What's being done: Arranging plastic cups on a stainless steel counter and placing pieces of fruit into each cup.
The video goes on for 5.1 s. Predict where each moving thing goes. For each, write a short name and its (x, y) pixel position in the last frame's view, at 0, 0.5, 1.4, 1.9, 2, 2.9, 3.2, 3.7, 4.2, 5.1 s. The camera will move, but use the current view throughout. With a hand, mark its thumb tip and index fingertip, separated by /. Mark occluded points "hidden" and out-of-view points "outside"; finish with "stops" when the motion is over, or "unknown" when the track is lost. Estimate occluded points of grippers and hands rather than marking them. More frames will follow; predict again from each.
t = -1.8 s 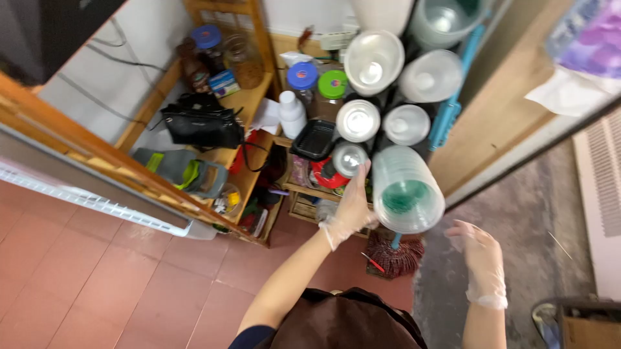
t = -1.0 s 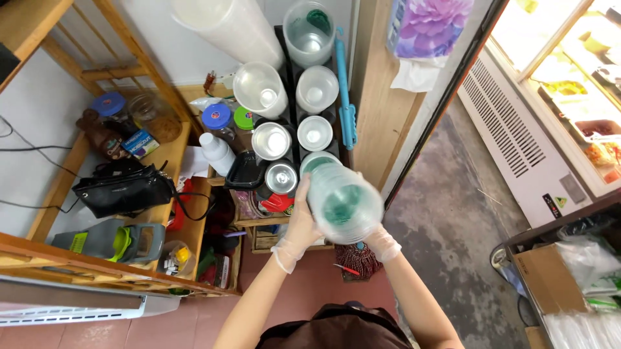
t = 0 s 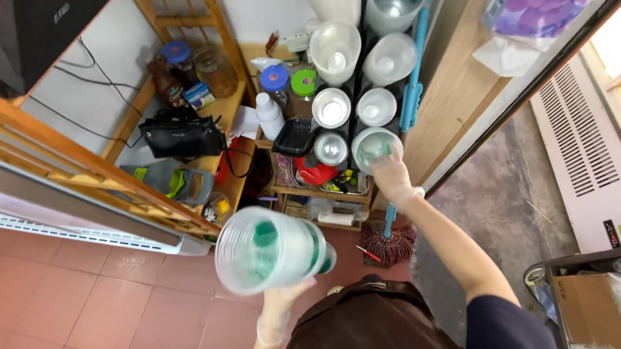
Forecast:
tall stack of clear plastic cups: (272, 250) (299, 226) (229, 274) outside outside outside outside outside outside outside
short stack of clear plastic cups: (376, 150) (406, 146) hidden hidden hidden hidden hidden hidden hidden hidden
left hand: (314, 282)/(295, 247) (318, 259)/(273, 228) (260, 323)/(188, 328) outside outside outside unknown
right hand: (374, 171)/(375, 157) (400, 167)/(391, 154) (250, 264)/(240, 259) outside outside outside outside outside outside unknown

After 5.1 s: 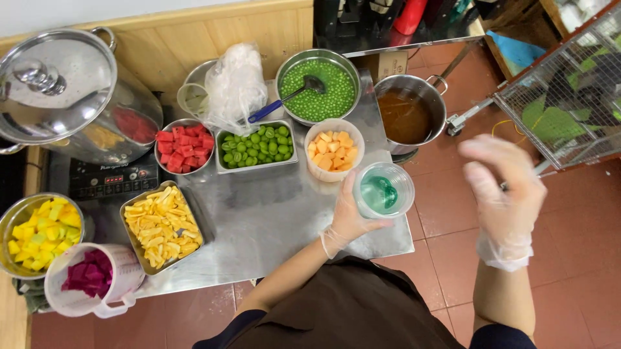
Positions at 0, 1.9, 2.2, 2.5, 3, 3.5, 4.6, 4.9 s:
tall stack of clear plastic cups: (382, 192) (394, 193) (383, 190) (383, 190) (383, 190) (388, 205) (379, 200) (379, 200)
clear plastic cup: hidden (420, 179) (344, 209) (283, 234) (204, 174) (204, 174) (194, 179) (192, 178)
clear plastic cup: hidden hidden hidden hidden hidden (402, 201) (234, 177) (235, 176)
left hand: (390, 227)/(352, 170) (404, 219)/(379, 168) (327, 206)/(341, 188) (278, 240)/(281, 213) (273, 207)/(250, 206) (391, 232)/(367, 185) (202, 198)/(205, 190) (197, 197)/(199, 186)
right hand: (467, 165)/(467, 150) (408, 198)/(410, 189) unknown

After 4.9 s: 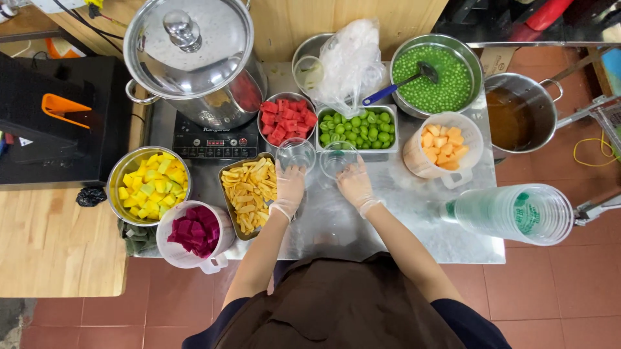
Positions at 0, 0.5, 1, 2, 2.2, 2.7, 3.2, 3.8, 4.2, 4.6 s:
tall stack of clear plastic cups: (512, 213) (512, 213) (504, 209) (491, 210) stops
short stack of clear plastic cups: hidden hidden (598, 219) (305, 258) (278, 256) (276, 263) (323, 242) (328, 254) (328, 243) (290, 249)
clear plastic cup: hidden hidden hidden hidden (384, 201) (379, 165) stops
left hand: (299, 177)/(302, 166) (432, 234)/(428, 187) (520, 247)/(493, 188) (354, 265)/(332, 210) (289, 240)/(276, 204) (293, 259)/(294, 215) (365, 258)/(353, 203) (346, 234)/(340, 210) (352, 246)/(326, 202) (314, 256)/(286, 212)
right hand: (339, 181)/(340, 176) (508, 226)/(516, 209) (560, 238)/(562, 230) (352, 229)/(345, 234) (394, 202)/(390, 204) (372, 183)/(369, 174) (357, 231)/(343, 241) (417, 208)/(413, 204) (387, 210)/(395, 195) (326, 220)/(320, 225)

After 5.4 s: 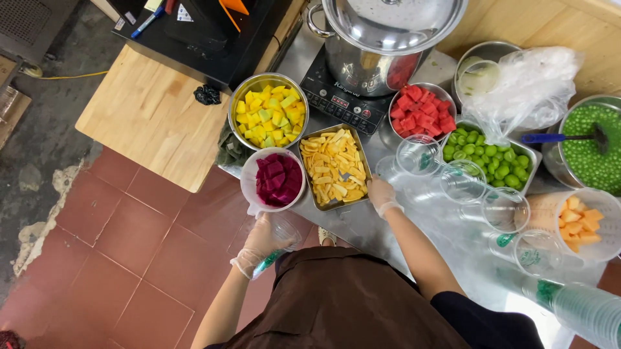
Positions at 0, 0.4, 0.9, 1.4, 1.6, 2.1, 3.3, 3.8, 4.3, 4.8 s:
short stack of clear plastic cups: (275, 244) (274, 249) (286, 250) (303, 249) (328, 231) (357, 227) (372, 240) (379, 240) (370, 255) (369, 257)
left hand: (293, 240)/(271, 204) (295, 241)/(275, 208) (307, 242)/(280, 206) (324, 243)/(300, 199) (351, 240)/(329, 191) (380, 251)/(377, 191) (406, 272)/(413, 215) (410, 276)/(419, 216) (403, 274)/(402, 222) (404, 296)/(406, 246)
right hand: (368, 182)/(371, 181) (371, 176)/(372, 176) (379, 188)/(378, 187) (359, 180)/(364, 174) (370, 201)/(370, 194) (392, 222)/(379, 226) (401, 247)/(386, 246) (410, 251)/(394, 247) (405, 269)/(384, 257) (407, 268)/(391, 271)

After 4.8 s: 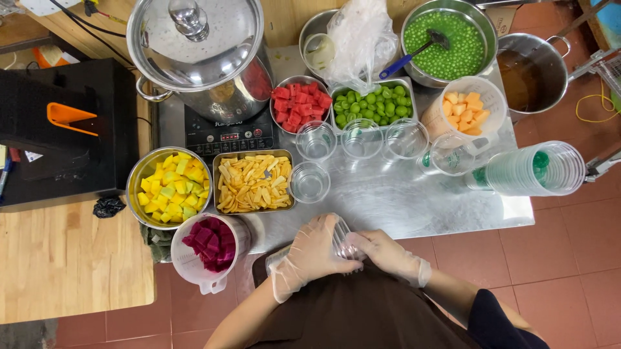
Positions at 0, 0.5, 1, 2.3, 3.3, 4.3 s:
short stack of clear plastic cups: (315, 250) (293, 261) (293, 262) (359, 260) (399, 259) (363, 254)
clear plastic cup: hidden (380, 189) (350, 178) (346, 176) stops
clear plastic cup: hidden hidden hidden hidden (462, 201) (434, 191)
left hand: (356, 264)/(334, 221) (314, 258)/(294, 211) (316, 267)/(291, 214) (382, 263)/(345, 219) (420, 260)/(386, 214) (382, 273)/(347, 223)
right hand: (354, 236)/(346, 246) (385, 206)/(380, 199) (352, 201)/(349, 191) (393, 196)/(397, 192) (459, 221)/(452, 212) (391, 245)/(385, 233)

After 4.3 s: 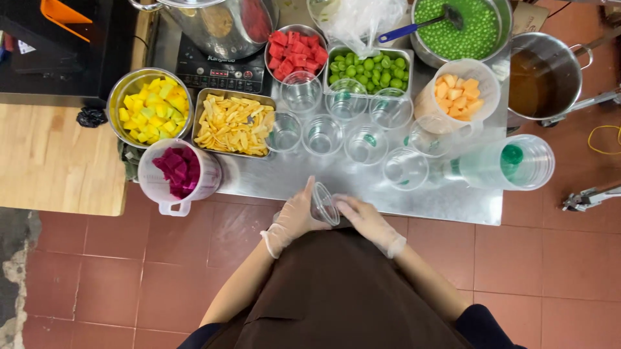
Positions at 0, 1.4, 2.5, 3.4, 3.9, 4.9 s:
tall stack of clear plastic cups: (505, 163) (505, 163) (525, 192) (304, 326) (246, 322) (238, 307)
clear plastic cup: hidden hidden hidden hidden (314, 246) (311, 181)
left hand: (329, 229)/(308, 176) (245, 188)/(221, 171) (425, 229)/(410, 219) (339, 272)/(314, 242) (278, 278)/(279, 244) (268, 272)/(272, 238)
right hand: (343, 204)/(343, 194) (271, 198)/(269, 183) (531, 205)/(536, 204) (343, 250)/(330, 271) (323, 225)/(321, 243) (312, 201)/(310, 188)

